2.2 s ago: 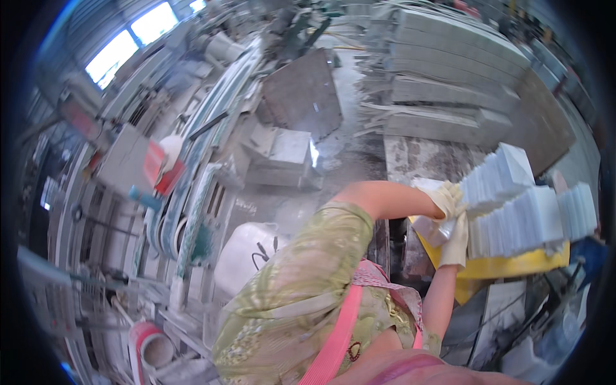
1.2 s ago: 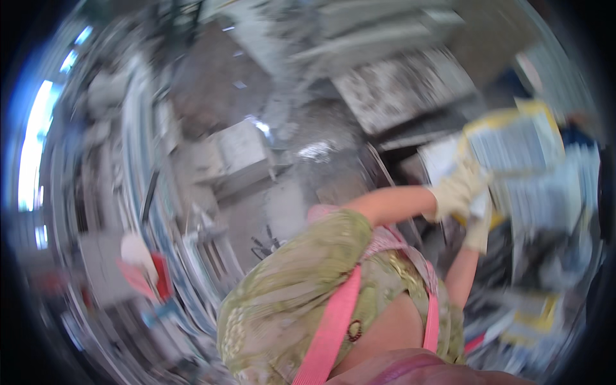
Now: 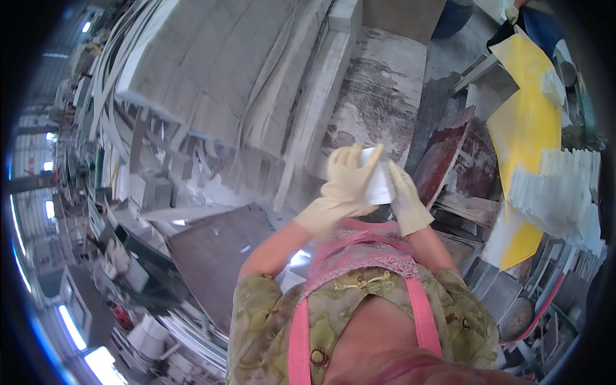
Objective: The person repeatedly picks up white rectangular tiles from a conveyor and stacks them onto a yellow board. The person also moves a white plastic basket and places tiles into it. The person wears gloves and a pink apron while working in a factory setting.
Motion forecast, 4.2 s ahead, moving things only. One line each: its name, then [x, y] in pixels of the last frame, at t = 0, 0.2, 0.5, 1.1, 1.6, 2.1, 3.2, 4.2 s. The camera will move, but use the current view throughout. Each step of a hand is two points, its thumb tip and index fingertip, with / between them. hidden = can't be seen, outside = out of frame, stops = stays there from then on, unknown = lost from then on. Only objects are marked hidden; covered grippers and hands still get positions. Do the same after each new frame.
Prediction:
thick stack of white tiles: [375, 177] [326, 146] [316, 98] [345, 34] [339, 33] [334, 35] stops
left hand: [375, 196]/[380, 144] [328, 169]/[324, 113] [317, 120]/[316, 69] [338, 46]/[356, 27] [335, 37]/[344, 25] [332, 57]/[331, 60] [317, 52]/[321, 62] [300, 123]/[299, 129]
right hand: [390, 165]/[379, 159] [344, 136]/[334, 133] [333, 91]/[322, 93] [357, 37]/[355, 36] [350, 45]/[352, 34] [355, 43]/[358, 33] [358, 34]/[364, 31] [359, 38]/[365, 43]

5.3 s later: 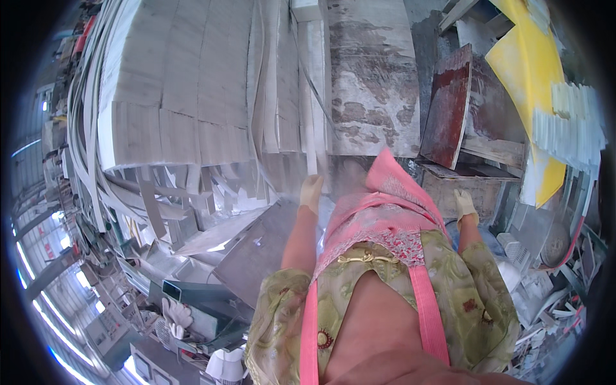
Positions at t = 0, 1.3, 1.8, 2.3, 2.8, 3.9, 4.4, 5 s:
left hand: [321, 177]/[320, 176] [536, 228]/[524, 231] [551, 213]/[546, 217] [544, 168]/[543, 158] [546, 169]/[545, 160] [557, 172]/[553, 173] [557, 171]/[552, 171] [552, 169]/[547, 168]
right hand: [452, 190]/[454, 192] [497, 258]/[502, 255] [527, 235]/[524, 234] [570, 209]/[572, 203] [571, 205]/[578, 205] [568, 205]/[578, 198] [570, 207]/[579, 207] [572, 207]/[580, 206]

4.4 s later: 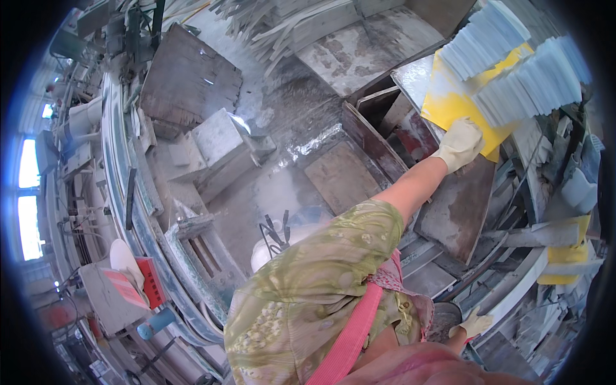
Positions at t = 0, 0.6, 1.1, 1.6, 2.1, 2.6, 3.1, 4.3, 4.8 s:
left hand: [481, 142]/[474, 142] [475, 144]/[468, 140] [476, 143]/[469, 138] [478, 145]/[471, 141] [480, 150]/[474, 146] [483, 153]/[478, 148] [480, 149]/[474, 145] [472, 140]/[467, 134] [464, 128]/[462, 121]
right hand: [478, 305]/[492, 316] [483, 302]/[496, 310] [482, 304]/[493, 314] [479, 306]/[492, 316] [474, 311]/[491, 318] [472, 313]/[486, 323] [475, 312]/[483, 324] [469, 312]/[480, 325] [465, 311]/[478, 326]

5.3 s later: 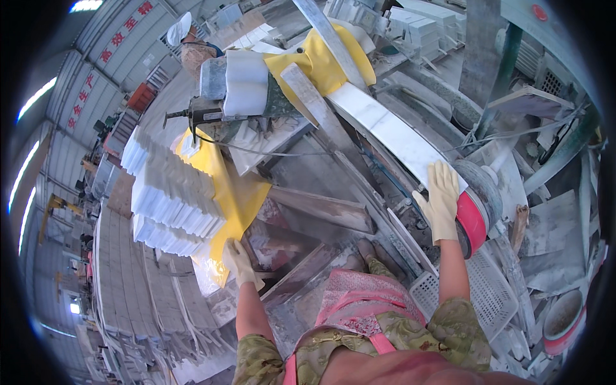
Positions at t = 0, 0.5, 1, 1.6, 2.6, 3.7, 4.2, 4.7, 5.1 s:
small bunch of white tiles: [446, 179] [446, 179] [446, 179] [446, 179] [437, 182] [211, 238] [214, 256] [215, 249] [217, 248]
small bunch of white tiles: hidden hidden hidden hidden hidden [417, 161] [417, 161] [419, 152] [405, 138]
left hand: [234, 241]/[231, 240] [240, 237]/[238, 240] [243, 234]/[242, 238] [245, 235]/[243, 236] [238, 234]/[237, 235] [242, 240]/[224, 240] [228, 252]/[227, 254] [225, 245]/[224, 247] [227, 245]/[226, 249]
right hand: [417, 193]/[433, 164] [428, 191]/[440, 161] [444, 185]/[450, 155] [449, 189]/[456, 161] [441, 196]/[440, 168] [212, 247]/[221, 239] [305, 206]/[294, 188] [422, 166]/[418, 142] [412, 153]/[402, 130]

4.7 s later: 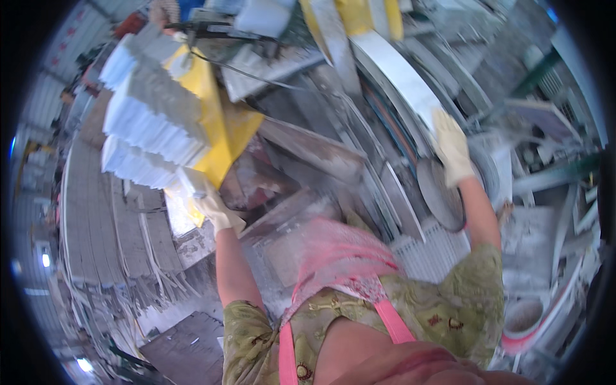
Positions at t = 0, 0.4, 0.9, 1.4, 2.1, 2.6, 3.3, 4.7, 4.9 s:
small bunch of white tiles: [193, 182] [195, 181] [200, 179] [203, 173] [193, 177] [192, 176] [188, 184] [201, 173] [205, 173]
small bunch of white tiles: [433, 117] [421, 100] [420, 87] [209, 155] [200, 172] [202, 174] [199, 182] [207, 168] [210, 167]
small bunch of white tiles: hidden hidden hidden [411, 83] [411, 83] [411, 83] [410, 86] [222, 141] [210, 145]
left hand: [205, 177]/[203, 180] [207, 178]/[204, 182] [213, 174]/[204, 179] [225, 175]/[198, 173] [220, 171]/[210, 176] [216, 176]/[202, 180] [212, 183]/[195, 188] [232, 175]/[202, 173] [239, 176]/[199, 170]
right hand: [433, 131]/[435, 108] [425, 116]/[420, 92] [415, 90]/[424, 86] [207, 163]/[214, 161] [207, 191]/[208, 170] [398, 104]/[407, 85] [411, 96]/[407, 75] [221, 135]/[226, 134] [203, 157]/[213, 155]

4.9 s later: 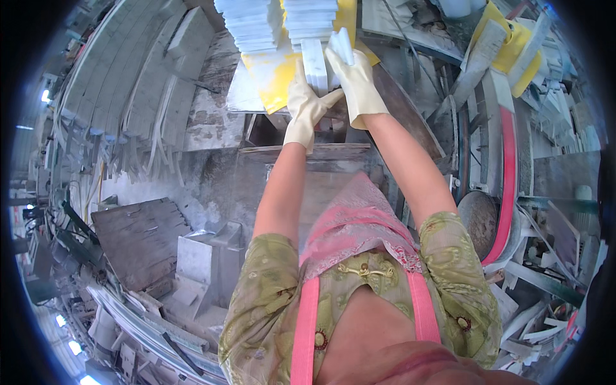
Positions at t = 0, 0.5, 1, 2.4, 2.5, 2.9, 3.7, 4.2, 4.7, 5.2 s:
small bunch of white tiles: [341, 47] [324, 59] [319, 70] [330, 62] [328, 62] [322, 62] [325, 63] [324, 63] [326, 55] [325, 60]
left hand: [341, 94]/[299, 60] [333, 85]/[297, 64] [332, 90]/[297, 73] [341, 89]/[299, 63] [337, 88]/[299, 64] [331, 84]/[291, 68] [327, 81]/[297, 69] [327, 81]/[297, 70] [329, 80]/[304, 71] [328, 80]/[303, 67]
right hand: [326, 52]/[330, 57] [318, 80]/[327, 54] [316, 52]/[308, 43] [329, 39]/[326, 39] [329, 41]/[325, 40] [324, 42]/[319, 37] [333, 57]/[335, 47] [336, 64]/[332, 47] [445, 73]/[443, 66] [501, 145]/[508, 137]

